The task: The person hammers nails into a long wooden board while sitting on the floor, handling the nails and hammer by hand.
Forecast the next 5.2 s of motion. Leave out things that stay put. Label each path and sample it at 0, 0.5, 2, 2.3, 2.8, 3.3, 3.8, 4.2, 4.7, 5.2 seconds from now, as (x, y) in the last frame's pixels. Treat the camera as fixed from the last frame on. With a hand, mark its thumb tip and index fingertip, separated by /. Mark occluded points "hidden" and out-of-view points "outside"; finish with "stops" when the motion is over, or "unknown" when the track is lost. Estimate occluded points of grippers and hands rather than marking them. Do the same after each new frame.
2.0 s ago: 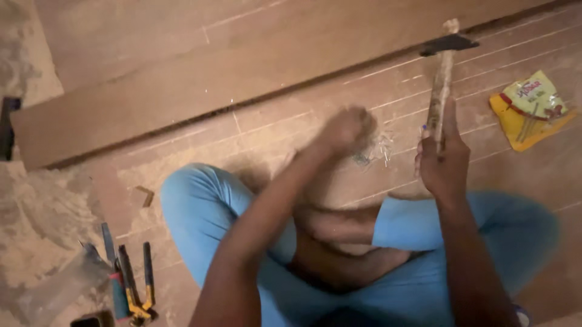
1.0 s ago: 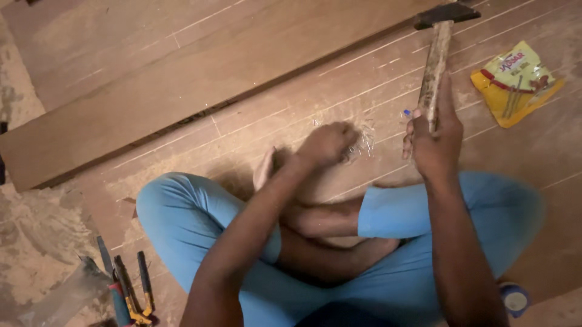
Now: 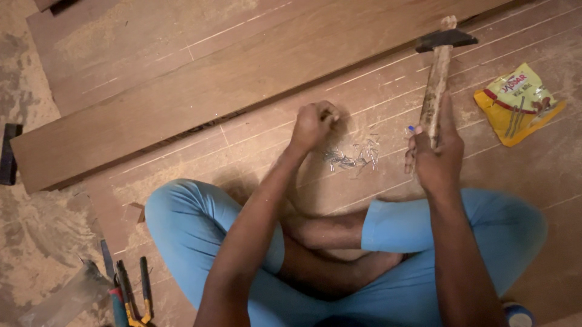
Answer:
wooden-handled hammer: (437, 82) (436, 81) (332, 87) (330, 85) (320, 82) (321, 90) (322, 87) (321, 87) (369, 85) (439, 84)
small metal nail: (331, 114) (332, 112) (308, 74) (307, 73) hidden hidden hidden hidden hidden hidden
left hand: (335, 115)/(337, 116) (334, 109)/(339, 108) (309, 77)/(297, 52) (312, 76)/(297, 50) (258, 59)/(241, 36) (262, 57)/(244, 35) (262, 62)/(243, 40) (258, 58)/(241, 35) (262, 56)/(252, 38) (327, 110)/(324, 102)
right hand: (417, 131)/(448, 93) (416, 129)/(447, 91) (347, 133)/(341, 93) (346, 127)/(338, 89) (338, 125)/(329, 85) (345, 126)/(340, 86) (334, 126)/(333, 91) (336, 128)/(332, 89) (380, 138)/(384, 96) (423, 131)/(448, 92)

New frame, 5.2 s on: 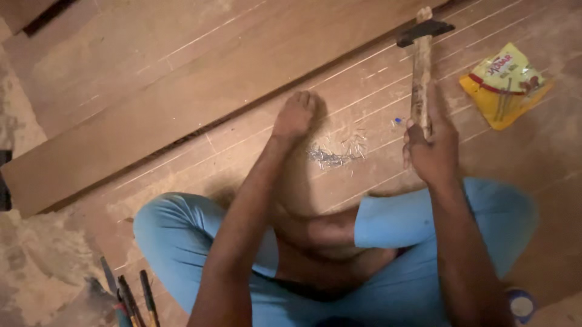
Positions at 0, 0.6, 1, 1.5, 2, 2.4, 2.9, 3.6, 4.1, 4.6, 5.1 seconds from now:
wooden-handled hammer: (422, 74) (424, 79) (410, 72) (400, 73) (363, 65) (360, 63) (357, 68) (371, 30) (406, 21) (419, 55) (423, 73)
left hand: (313, 108)/(309, 99) (346, 48)/(350, 47) (342, 52)/(349, 48) (339, 50)/(344, 44) (338, 54)/(333, 26) (340, 54)/(328, 19) (337, 54)/(326, 17) (306, 53)/(296, 17) (311, 56)/(298, 14) (309, 47)/(295, 5) (370, 120)/(373, 99)
right hand: (409, 124)/(432, 82) (408, 124)/(434, 83) (399, 123)/(421, 82) (390, 125)/(409, 83) (368, 112)/(373, 67) (366, 111)/(370, 68) (363, 114)/(364, 72) (381, 96)/(386, 50) (398, 78)/(420, 37) (374, 98)/(385, 60) (418, 124)/(439, 78)

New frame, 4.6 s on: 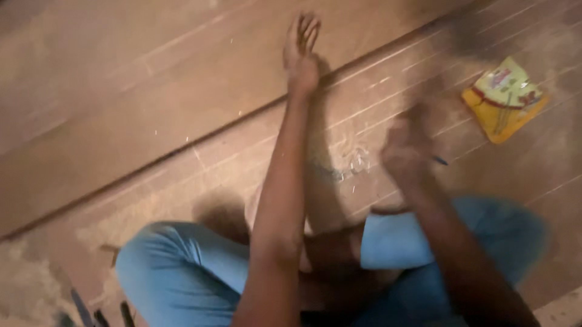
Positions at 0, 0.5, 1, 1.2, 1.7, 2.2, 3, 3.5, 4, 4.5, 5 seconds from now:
wooden-handled hammer: (441, 77) (442, 95) (491, 87) (499, 87) (482, 86) (451, 74) (430, 58) (444, 51) (487, 64) (451, 80) (426, 69)
small metal nail: hidden hidden hidden (374, 157) (399, 44) (404, 45) (400, 41) hidden hidden hidden hidden
left hand: (313, 55)/(301, 10) (377, 136)/(381, 114) (363, 185)/(371, 168) (375, 175)/(380, 162) (396, 48)/(397, 45) (401, 49)/(405, 35) (397, 44)/(390, 4) (384, 49)/(377, 6) (356, 47)/(353, 19) (352, 39)/(349, 18) (344, 32)/(347, 15)
right hand: (389, 117)/(406, 81) (432, 145)/(458, 101) (461, 142)/(498, 101) (464, 140)/(503, 98) (454, 139)/(487, 98) (434, 129)/(451, 104) (421, 114)/(437, 72) (429, 113)/(452, 70) (441, 120)/(477, 90) (423, 119)/(437, 89) (427, 113)/(443, 77)

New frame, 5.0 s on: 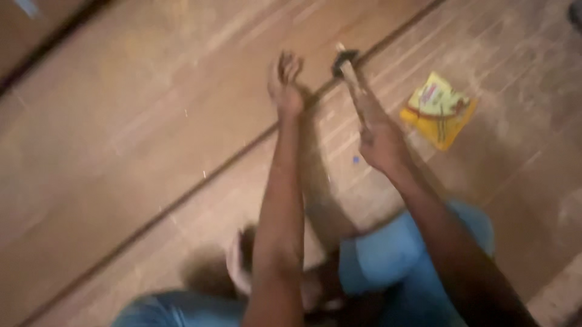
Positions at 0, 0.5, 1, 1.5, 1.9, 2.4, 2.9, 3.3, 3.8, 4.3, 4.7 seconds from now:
wooden-handled hammer: (356, 91) (398, 114) (408, 113) (422, 114) (426, 109) (431, 115) (430, 119) (427, 119) (426, 119) (424, 118) (414, 116)
long wooden board: (193, 141) (194, 137) (193, 143) (123, 192) (107, 206) (112, 191) stops
small metal nail: hidden hidden hidden hidden hidden hidden hidden (307, 203) (303, 198) (275, 153) (263, 126)
left hand: (284, 67)/(283, 52) (316, 101)/(292, 42) (286, 121)/(265, 59) (197, 207)/(167, 143) (246, 188)/(212, 154) (314, 220)/(317, 207) (307, 211)/(310, 206) (306, 207)/(311, 202) (310, 191)/(314, 192) (279, 149)/(279, 147) (263, 125)/(263, 121)
right hand: (369, 129)/(373, 95) (389, 155)/(404, 125) (399, 149)/(417, 120) (412, 150)/(432, 115) (412, 153)/(433, 113) (410, 151)/(438, 114) (411, 154)/(433, 114) (408, 153)/(435, 114) (406, 152)/(434, 113) (406, 150)/(430, 111) (399, 150)/(420, 112)

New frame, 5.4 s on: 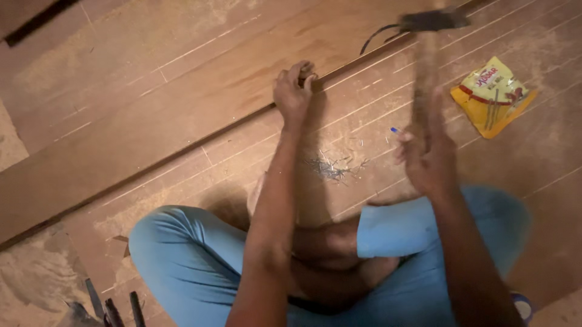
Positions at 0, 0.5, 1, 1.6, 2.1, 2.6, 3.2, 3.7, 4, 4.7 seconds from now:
wooden-handled hammer: (425, 71) (338, 88) (334, 83) (352, 76) (336, 77) (349, 71) (345, 89) (343, 80) (360, 79) (423, 98)
left hand: (314, 76)/(305, 63) (313, 75)/(302, 57) (313, 75)/(299, 54) (311, 80)/(299, 53) (300, 96)/(272, 50) (296, 92)/(270, 48) (299, 94)/(274, 49) (299, 89)/(272, 42) (299, 88)/(273, 42) (346, 179)/(353, 166)
right hand: (411, 133)/(436, 89) (349, 128)/(347, 90) (350, 128)/(345, 91) (363, 126)/(366, 83) (353, 127)/(349, 85) (351, 124)/(349, 84) (353, 133)/(349, 100) (357, 124)/(357, 85) (362, 120)/(374, 91) (413, 144)/(433, 106)

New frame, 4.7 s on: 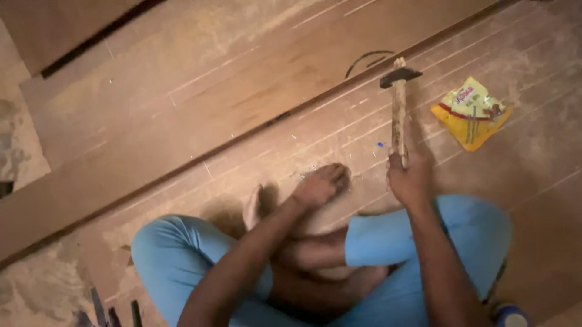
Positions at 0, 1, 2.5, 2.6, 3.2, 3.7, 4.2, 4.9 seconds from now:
wooden-handled hammer: (399, 112) (405, 108) (399, 109) (400, 109) (400, 111) (401, 110) (400, 113) (365, 82)
small metal nail: hidden (342, 162) (345, 67) (348, 67) (349, 65) (348, 67) (347, 76) (349, 74)
left hand: (340, 190)/(346, 177) (341, 163)/(347, 158) (345, 64)/(348, 63) (346, 67)/(348, 62) (348, 65)/(350, 63) (348, 67)/(355, 64) (347, 73)/(352, 62) (349, 76)/(344, 51)
right hand: (393, 152)/(408, 118) (392, 145)/(413, 113) (388, 145)/(407, 114) (388, 146)/(407, 114) (388, 146)/(408, 114) (390, 148)/(409, 116) (390, 152)/(409, 115) (373, 127)/(374, 91)

